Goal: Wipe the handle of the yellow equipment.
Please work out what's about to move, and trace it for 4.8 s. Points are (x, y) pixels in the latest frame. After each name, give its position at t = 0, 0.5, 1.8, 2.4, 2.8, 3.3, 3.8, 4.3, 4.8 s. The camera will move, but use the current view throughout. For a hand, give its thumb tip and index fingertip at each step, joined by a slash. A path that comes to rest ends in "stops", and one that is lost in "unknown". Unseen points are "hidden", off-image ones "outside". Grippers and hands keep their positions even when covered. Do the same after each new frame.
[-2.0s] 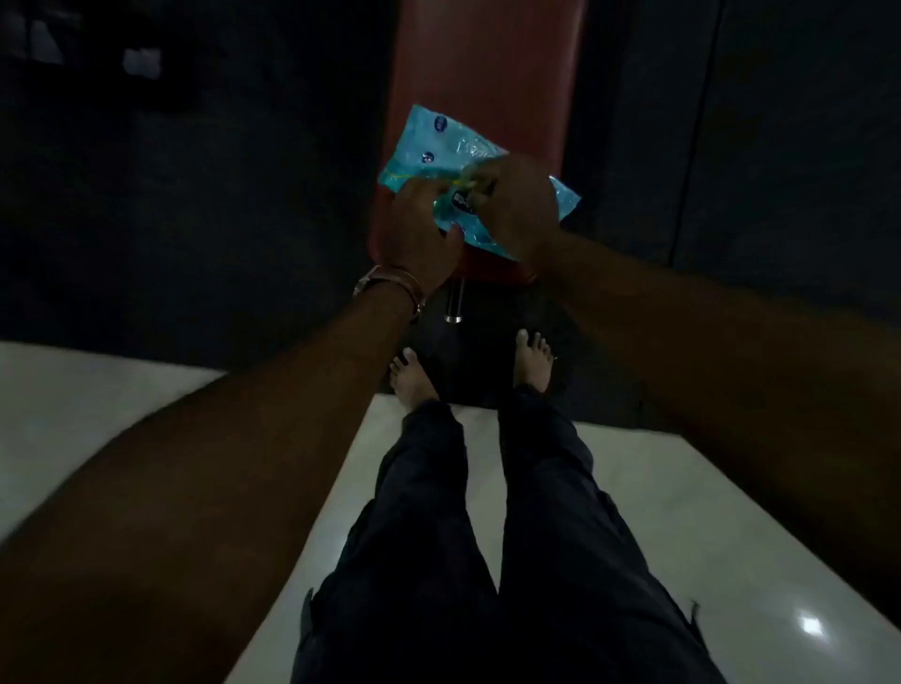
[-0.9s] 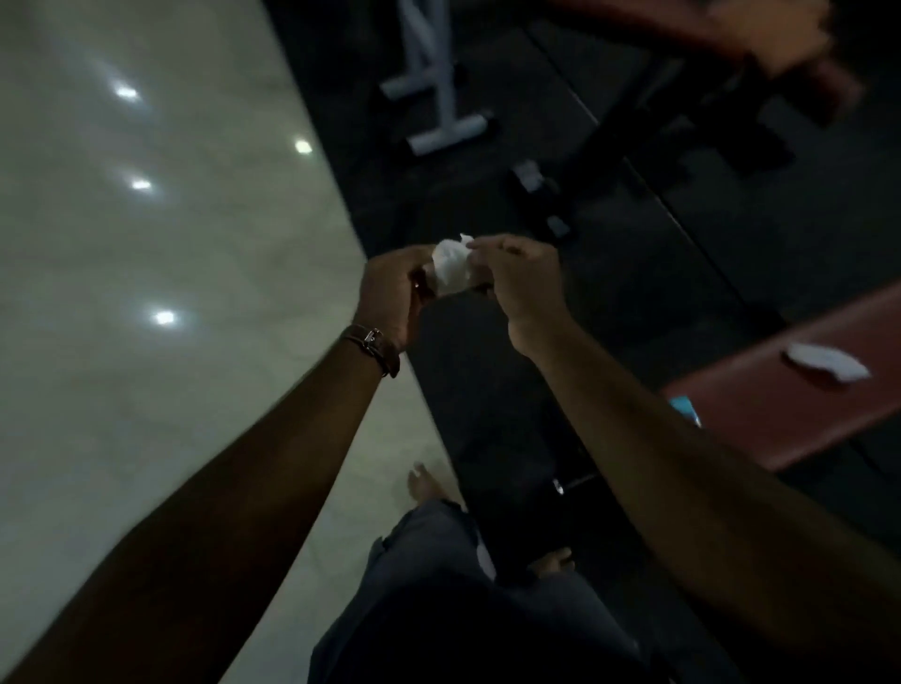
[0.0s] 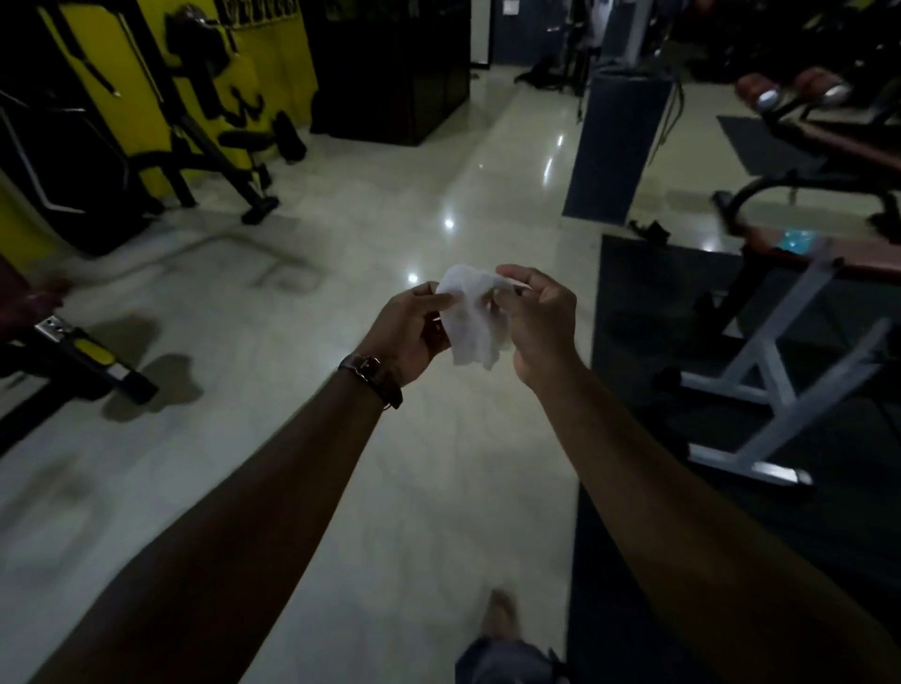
white wet wipe: (473, 313) (430, 203) (330, 65) (297, 43) (288, 34) (278, 38) (262, 30) (252, 33) (236, 27)
left hand: (460, 302)/(466, 300) (410, 186)/(402, 180) (326, 66)/(331, 69) (294, 40)/(296, 43) (283, 32)/(278, 35) (266, 37)/(265, 38) (252, 30)/(253, 31) (245, 38)/(244, 39) (239, 52)/(235, 50)
right hand: (492, 294)/(496, 275) (446, 176)/(446, 165) (330, 58)/(330, 58) (297, 44)/(296, 44) (288, 31)/(287, 31) (277, 36)/(275, 33) (261, 30)/(263, 27) (252, 34)/(251, 31) (232, 26)/(233, 27)

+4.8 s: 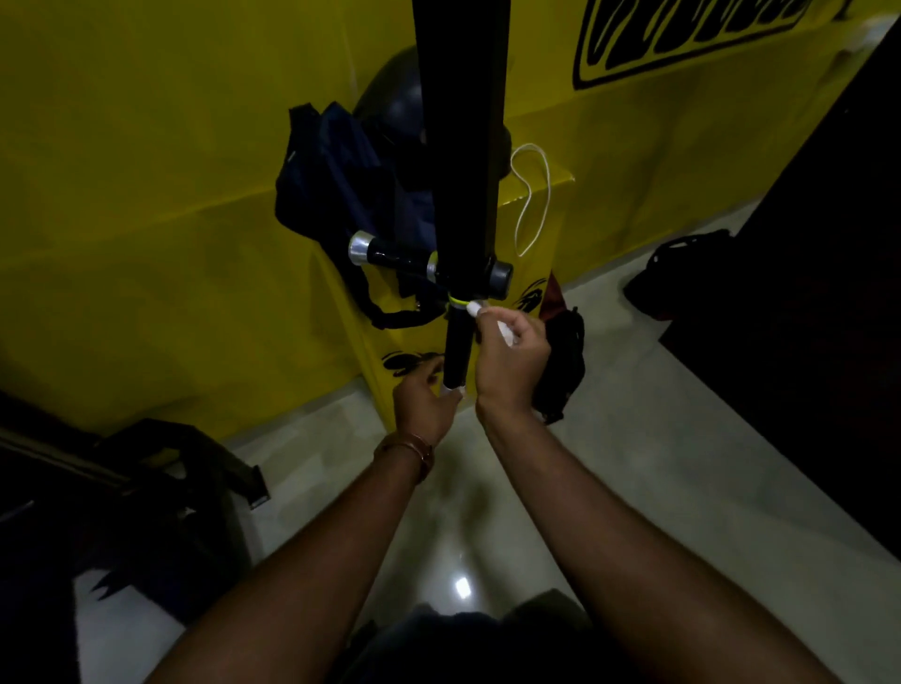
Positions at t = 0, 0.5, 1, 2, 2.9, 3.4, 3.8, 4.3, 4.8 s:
white wet wipe: (493, 323) (475, 323) (471, 348) (470, 359) (474, 376) (470, 346) (451, 332) (454, 357) (461, 390)
right hand: (478, 311)/(482, 318) (463, 321)/(471, 325) (454, 344)/(470, 343) (458, 353)/(465, 354) (473, 349)/(475, 341) (464, 328)/(475, 325) (447, 323)/(458, 328) (451, 349)/(463, 357) (455, 378)/(465, 382)

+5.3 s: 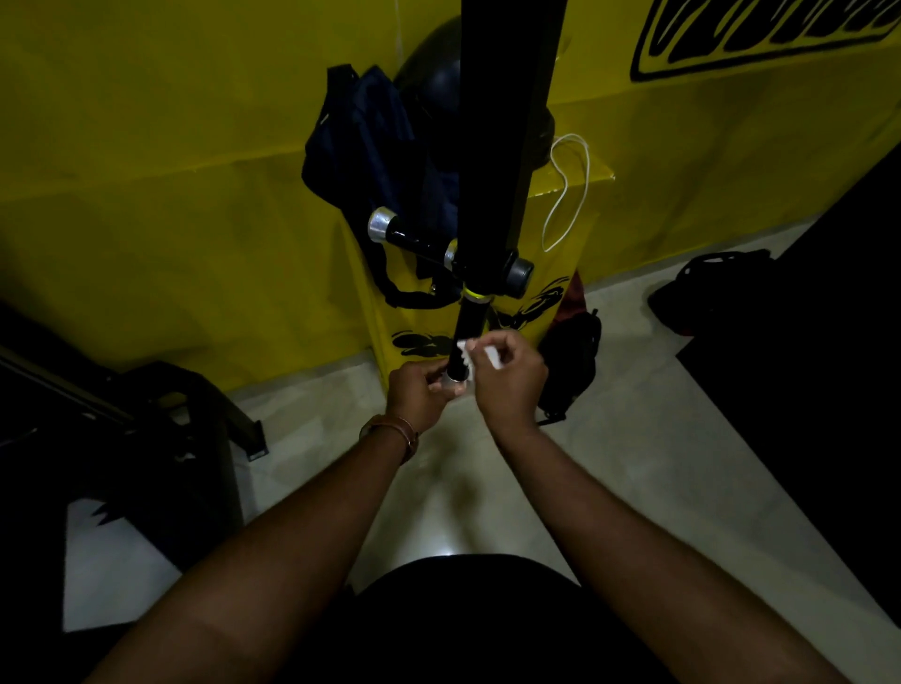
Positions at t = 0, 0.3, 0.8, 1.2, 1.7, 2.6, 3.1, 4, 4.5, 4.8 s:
white wet wipe: (479, 355) (473, 373) (488, 350) (464, 316) (458, 313) (448, 306) (463, 340) (485, 344) (447, 327) (448, 374)
left hand: (461, 388)/(454, 362) (458, 388)/(453, 362) (463, 391)/(453, 363) (465, 390)/(455, 365) (465, 391)/(456, 365) (463, 390)/(454, 373) (464, 391)/(451, 366) (459, 391)/(449, 364) (450, 392)/(449, 371) (444, 396)/(449, 371)
right hand: (475, 342)/(480, 349) (468, 368)/(474, 370) (487, 341)/(488, 326) (474, 316)/(463, 310) (475, 336)/(463, 327) (456, 327)/(462, 326) (474, 354)/(471, 338) (483, 334)/(486, 333) (450, 342)/(444, 333) (447, 379)/(454, 375)

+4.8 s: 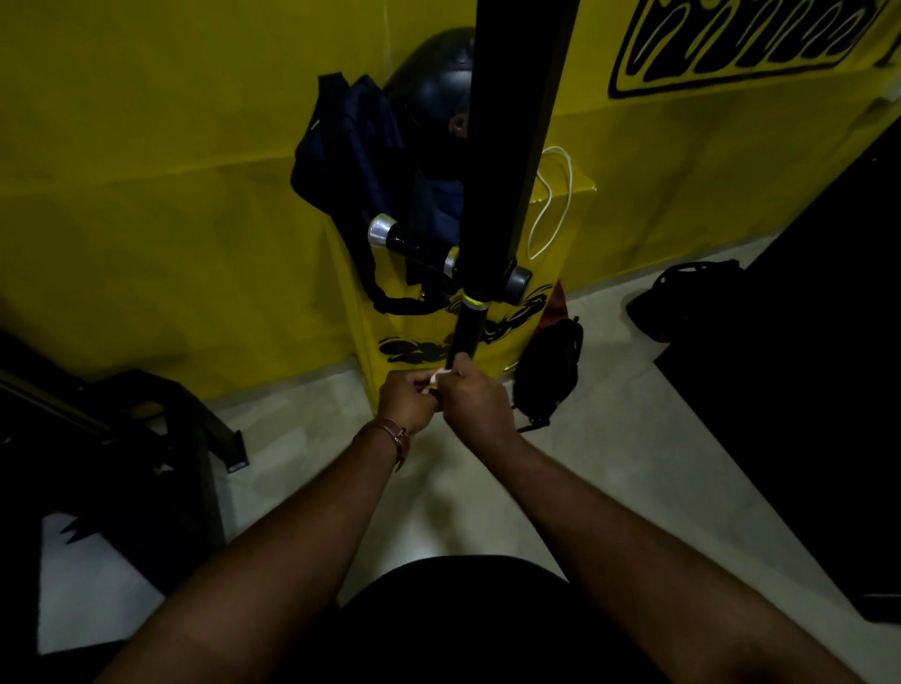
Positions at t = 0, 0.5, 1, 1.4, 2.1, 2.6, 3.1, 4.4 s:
white wet wipe: (441, 378) (479, 383) (475, 370) (458, 365) (454, 396) (455, 393) hidden (473, 371)
left hand: (436, 400)/(440, 375) (447, 399)/(443, 373) (447, 393)/(441, 372) (445, 393)/(435, 384) (426, 386)/(439, 364) (430, 382)/(449, 361) (411, 361)/(433, 361) (446, 386)/(441, 377)
right hand: (440, 383)/(447, 379) (488, 372)/(484, 364) (476, 353)/(477, 345) (460, 366)/(451, 360) (460, 394)/(453, 390) (459, 394)/(449, 389) (430, 402)/(432, 402) (471, 373)/(462, 358)

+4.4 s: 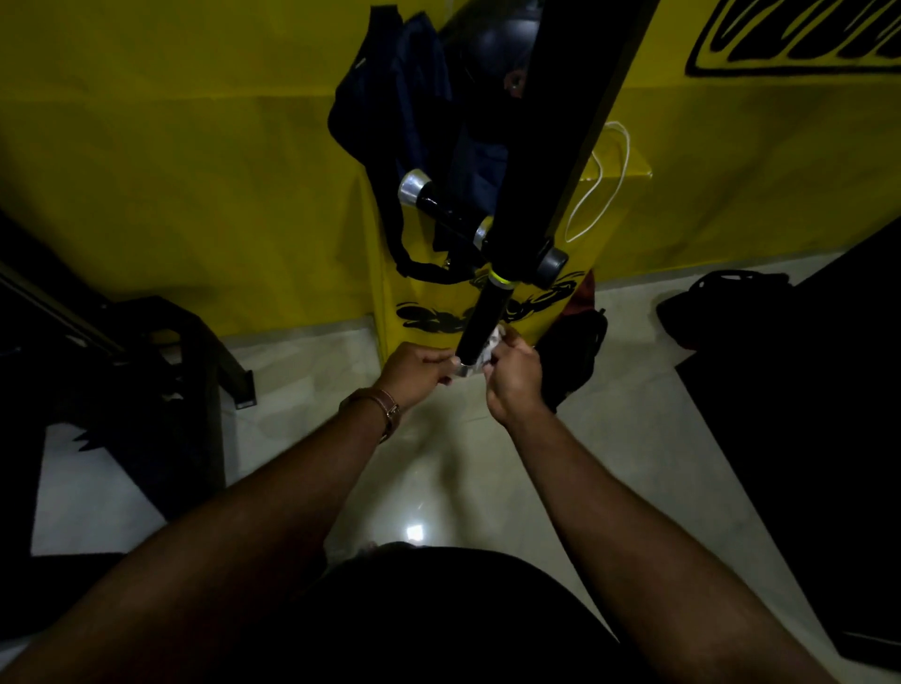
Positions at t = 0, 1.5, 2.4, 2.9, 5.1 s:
white wet wipe: (487, 351) (466, 356) (434, 264) (441, 198) hidden
left hand: (457, 363)/(453, 352) (449, 369)/(454, 366) (407, 262)/(423, 258) (419, 176)/(425, 177) (419, 179)/(425, 171)
right hand: (486, 353)/(478, 337) (472, 334)/(446, 345) (451, 294)/(436, 259) (440, 226)/(451, 225) unknown

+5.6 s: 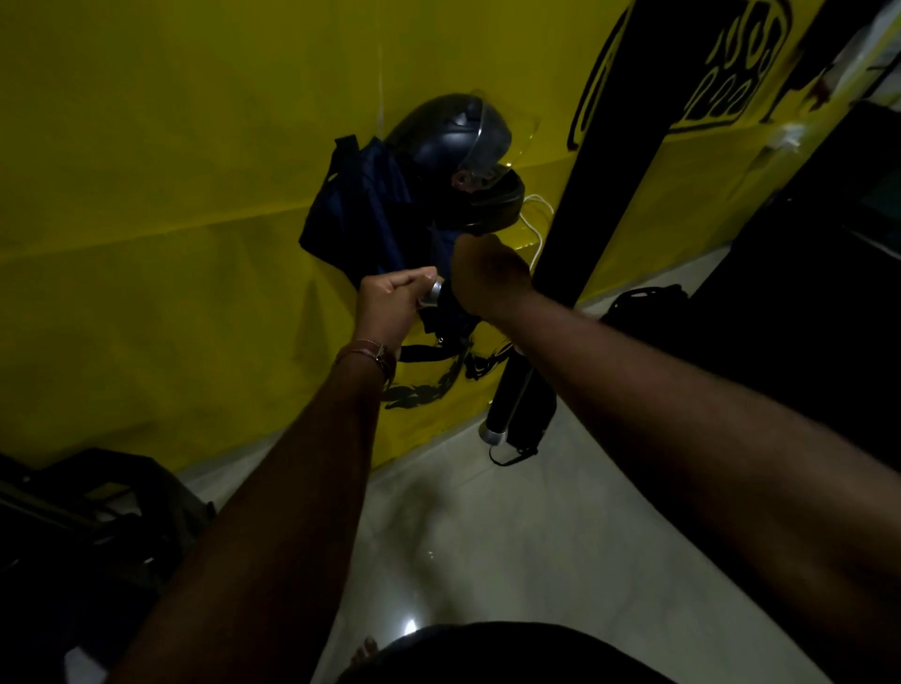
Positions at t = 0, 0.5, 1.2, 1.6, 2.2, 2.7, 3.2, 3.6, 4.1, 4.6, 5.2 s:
white wet wipe: hidden (464, 319) (446, 318) (435, 317) (429, 297) (423, 279) (426, 301) (437, 271) (458, 276) (487, 274) (419, 270)
left hand: (430, 280)/(432, 271) (437, 280)/(438, 272) (431, 282)/(433, 272) (436, 280)/(437, 272) (389, 299)/(412, 298) (399, 313)/(443, 310) (398, 305)/(447, 313) (430, 299)/(453, 294) (427, 288)/(458, 290) (433, 287)/(453, 298) (410, 307)/(445, 297)
right hand: (462, 270)/(461, 259) (466, 331)/(459, 339) (444, 335)/(445, 343) (439, 327)/(437, 322) (407, 299)/(420, 303) (425, 319)/(429, 322) (416, 271)/(428, 283) (438, 311)/(430, 290) (444, 304)/(448, 310) (464, 294)/(472, 310) (420, 314)/(436, 319)

